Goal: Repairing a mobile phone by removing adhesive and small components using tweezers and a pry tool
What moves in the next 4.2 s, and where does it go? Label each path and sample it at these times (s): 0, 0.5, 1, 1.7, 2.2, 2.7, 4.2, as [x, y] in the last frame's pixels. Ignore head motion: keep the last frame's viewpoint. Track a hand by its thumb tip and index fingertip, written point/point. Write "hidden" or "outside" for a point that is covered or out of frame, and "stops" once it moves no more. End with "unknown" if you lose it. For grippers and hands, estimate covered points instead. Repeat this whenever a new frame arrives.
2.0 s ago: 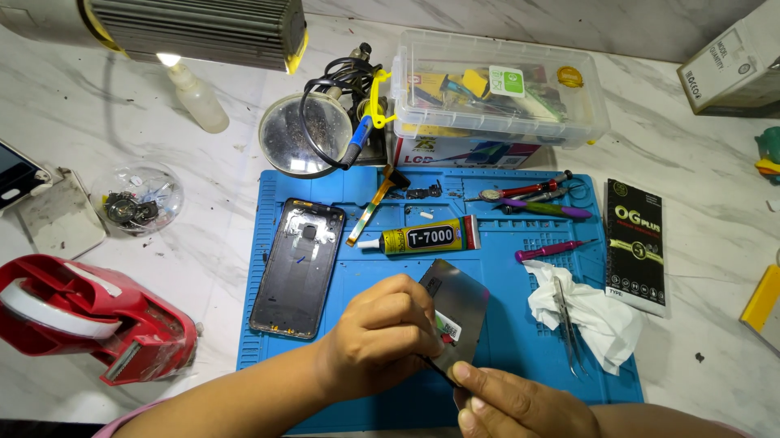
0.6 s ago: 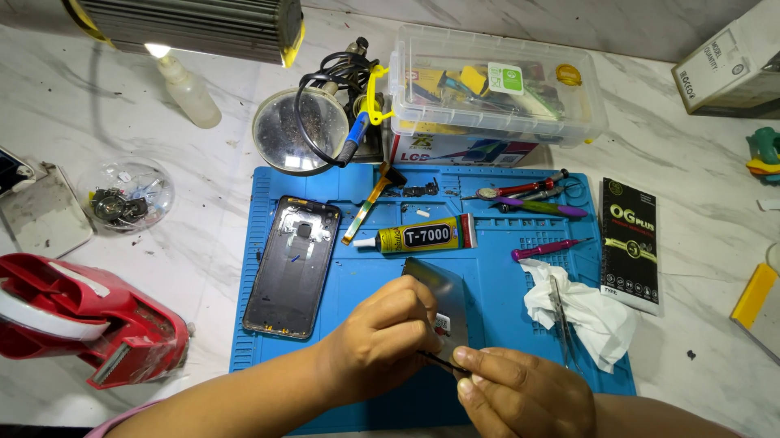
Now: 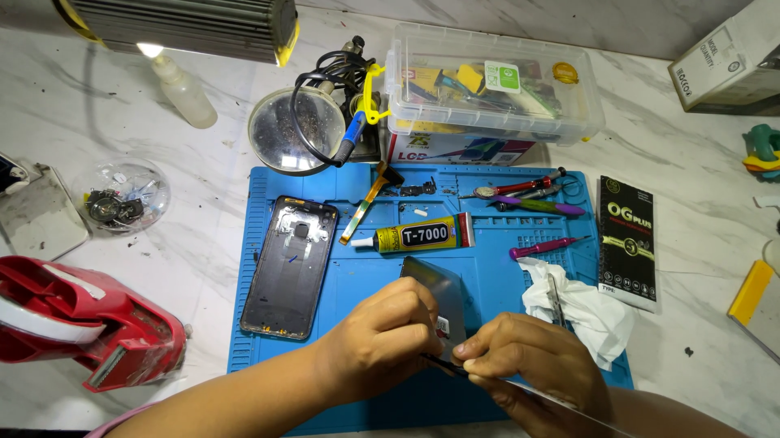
cracked black phone screen: [444, 316] [443, 315] [423, 337] [427, 317] stops
flat metal pry tool with red label: [548, 400] [477, 380] [581, 347] [580, 345] [577, 346] [575, 352] [571, 374]
left hand: [445, 346]/[439, 347] [444, 346]/[435, 341] [455, 356]/[436, 319] [442, 320]/[434, 315] stops
right hand: [482, 376]/[469, 377] [478, 407]/[469, 400] [515, 346]/[515, 338] [517, 339]/[511, 328] [514, 344]/[508, 333] [511, 349]/[500, 335] [502, 349]/[492, 341]

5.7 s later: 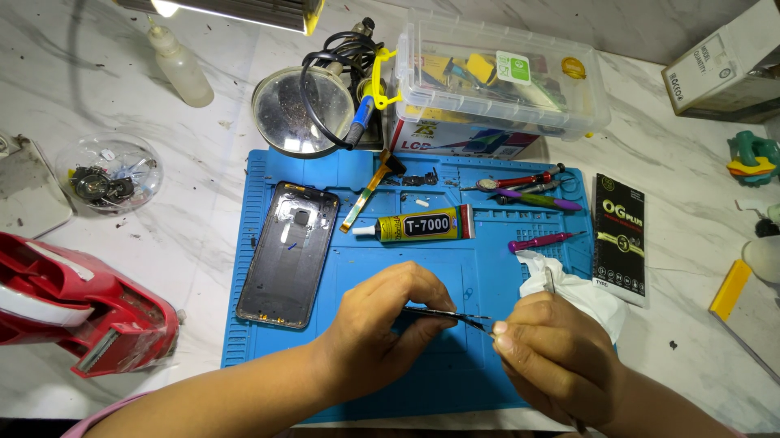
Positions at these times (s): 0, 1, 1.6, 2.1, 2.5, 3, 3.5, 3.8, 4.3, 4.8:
cracked black phone screen: [436, 314] [435, 311] [434, 309] [435, 306] [439, 321] [446, 331] [447, 333] [447, 334] [435, 331] [443, 344]
flat metal pry tool with red label: [542, 377] [579, 328] [574, 328] [577, 344] [594, 369] [584, 396] [577, 398] [575, 393] [572, 371] [587, 358]
left hand: [450, 317]/[445, 309] [448, 314]/[444, 310] [445, 308]/[436, 309] [442, 304]/[433, 304] [450, 326]/[441, 321] [460, 345]/[445, 324] [461, 346]/[443, 326] [462, 347]/[443, 327] [457, 339]/[433, 318] [457, 321]/[432, 308]
right hand: [497, 341]/[498, 340] [513, 324]/[511, 318] [507, 324]/[506, 316] [505, 334]/[501, 321] [518, 361]/[515, 342] [520, 355]/[524, 370] [509, 355]/[526, 372] [507, 353]/[526, 371] [510, 350]/[522, 368] [504, 318]/[522, 348]

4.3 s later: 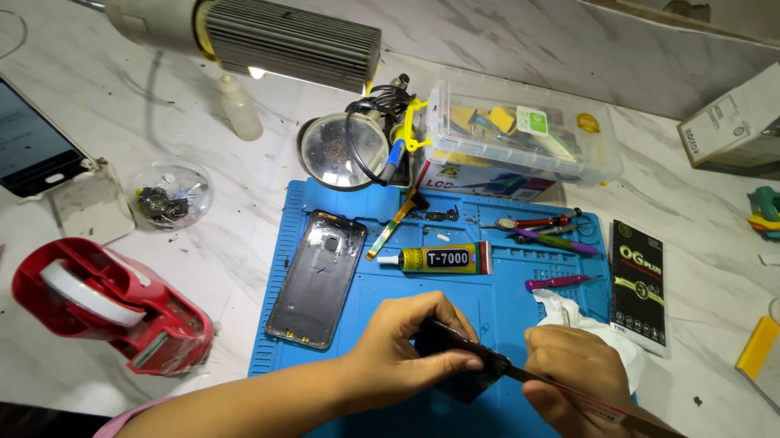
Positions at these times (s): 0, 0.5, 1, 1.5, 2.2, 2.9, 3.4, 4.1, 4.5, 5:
cracked black phone screen: [458, 355] [464, 370] [459, 366] [456, 364] [457, 363] [459, 370] [460, 372] [456, 364] stops
flat metal pry tool with red label: [590, 403] [604, 394] [591, 391] [581, 395] [555, 398] [576, 358] [568, 337] [565, 396] [558, 401] [581, 357]
left hand: [479, 364]/[456, 343] [478, 349]/[455, 335] [472, 340]/[450, 328] [470, 336]/[447, 324] [472, 335]/[449, 323] [468, 332]/[448, 321] [471, 336]/[451, 326] [467, 327]/[446, 319] stops
right hand: [531, 377]/[541, 399] [525, 348]/[540, 380] [513, 343]/[531, 373] [509, 341]/[528, 371] [510, 345]/[519, 371] [513, 328]/[519, 367] [509, 328]/[529, 371] [510, 345]/[522, 367] [507, 349]/[520, 365] [516, 327]/[526, 369]

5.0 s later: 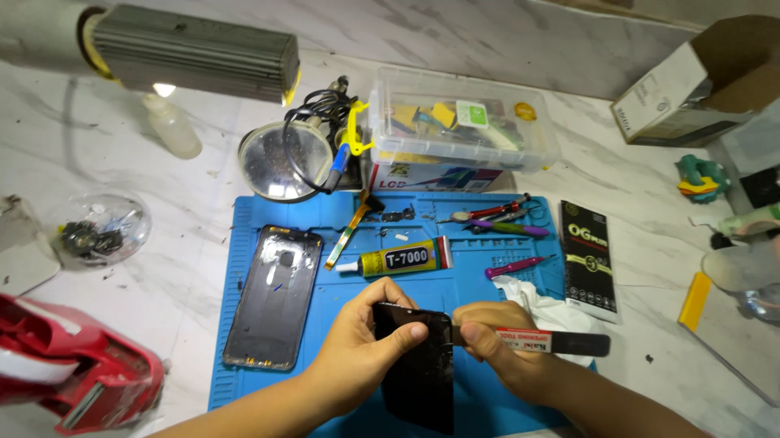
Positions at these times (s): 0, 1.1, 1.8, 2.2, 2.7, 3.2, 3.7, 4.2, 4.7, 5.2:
flat metal pry tool with red label: [531, 341] [534, 360] [525, 372] [501, 391] [496, 394] [523, 378] [528, 356] [530, 339] [532, 352] [529, 366]
right hand: [468, 321]/[484, 360] [460, 340]/[469, 364] [455, 339]/[464, 358] [454, 347]/[468, 359] [453, 352]/[468, 363] [453, 342]/[476, 362] [480, 340]/[490, 358] [490, 320]/[496, 361] [482, 331]/[489, 365] [476, 338]/[489, 367]

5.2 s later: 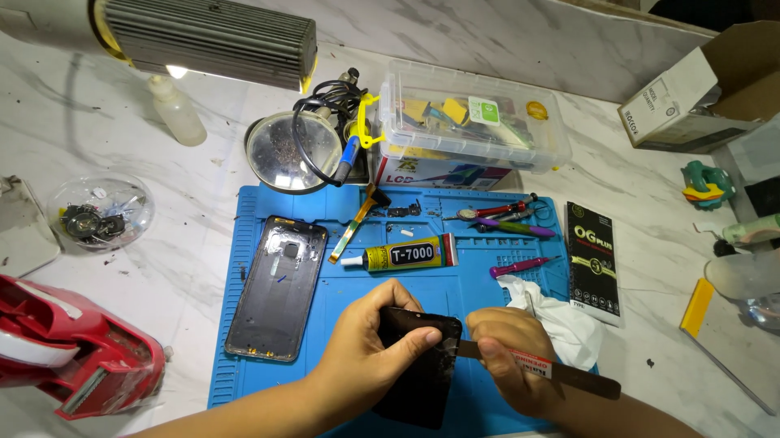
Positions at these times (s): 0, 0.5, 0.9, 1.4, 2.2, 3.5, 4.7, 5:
cracked black phone screen: [419, 367] [417, 364] [419, 365] [425, 369] [426, 367] [426, 346] [425, 354] [427, 356]
flat metal pry tool with red label: [537, 367] [521, 383] [530, 385] [539, 329] [541, 323] [563, 315] [571, 352] [569, 357]
left hand: [437, 330]/[413, 325] [435, 329]/[411, 326] [436, 330]/[412, 327] [432, 319]/[408, 317] [430, 314]/[404, 311] [425, 318]/[417, 310] [433, 323]/[429, 315] [435, 326]/[431, 318]
right hand: [484, 337]/[495, 367] [478, 340]/[484, 358] [479, 346]/[489, 364] [498, 306]/[502, 352] [505, 300]/[505, 345] [530, 295]/[524, 335] [531, 328]/[524, 354] [529, 335]/[520, 357]

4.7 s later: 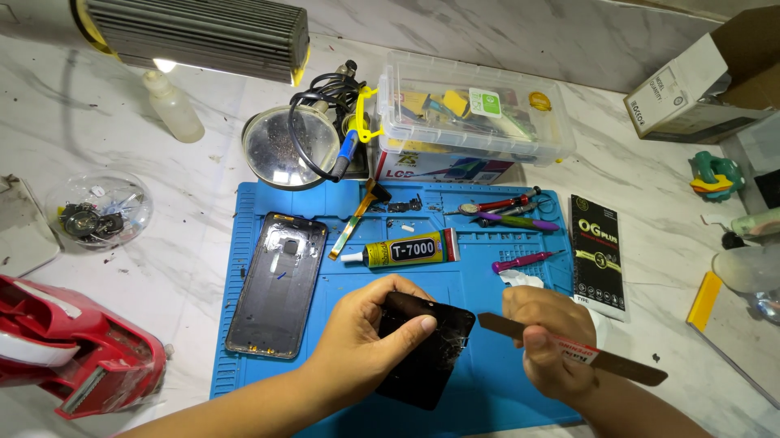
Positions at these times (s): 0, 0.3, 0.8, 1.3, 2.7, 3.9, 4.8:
cracked black phone screen: [424, 352] [426, 354] [439, 353] [445, 368] [445, 356] [443, 353] [448, 357]
flat metal pry tool with red label: [573, 349] [570, 354] [513, 394] [503, 409] [573, 400] [563, 398] [576, 392]
left hand: [432, 320]/[428, 312] [435, 323]/[430, 315] [445, 354]/[444, 346] [453, 371]/[451, 361] [450, 352]/[450, 349] [451, 352]/[447, 346] [453, 357]/[458, 352]
right hand: [531, 325]/[524, 351] [529, 332]/[520, 354] [530, 417]/[520, 396] [513, 432]/[518, 411] [510, 375]/[510, 377] [498, 369]/[505, 373] [505, 371]/[522, 374]

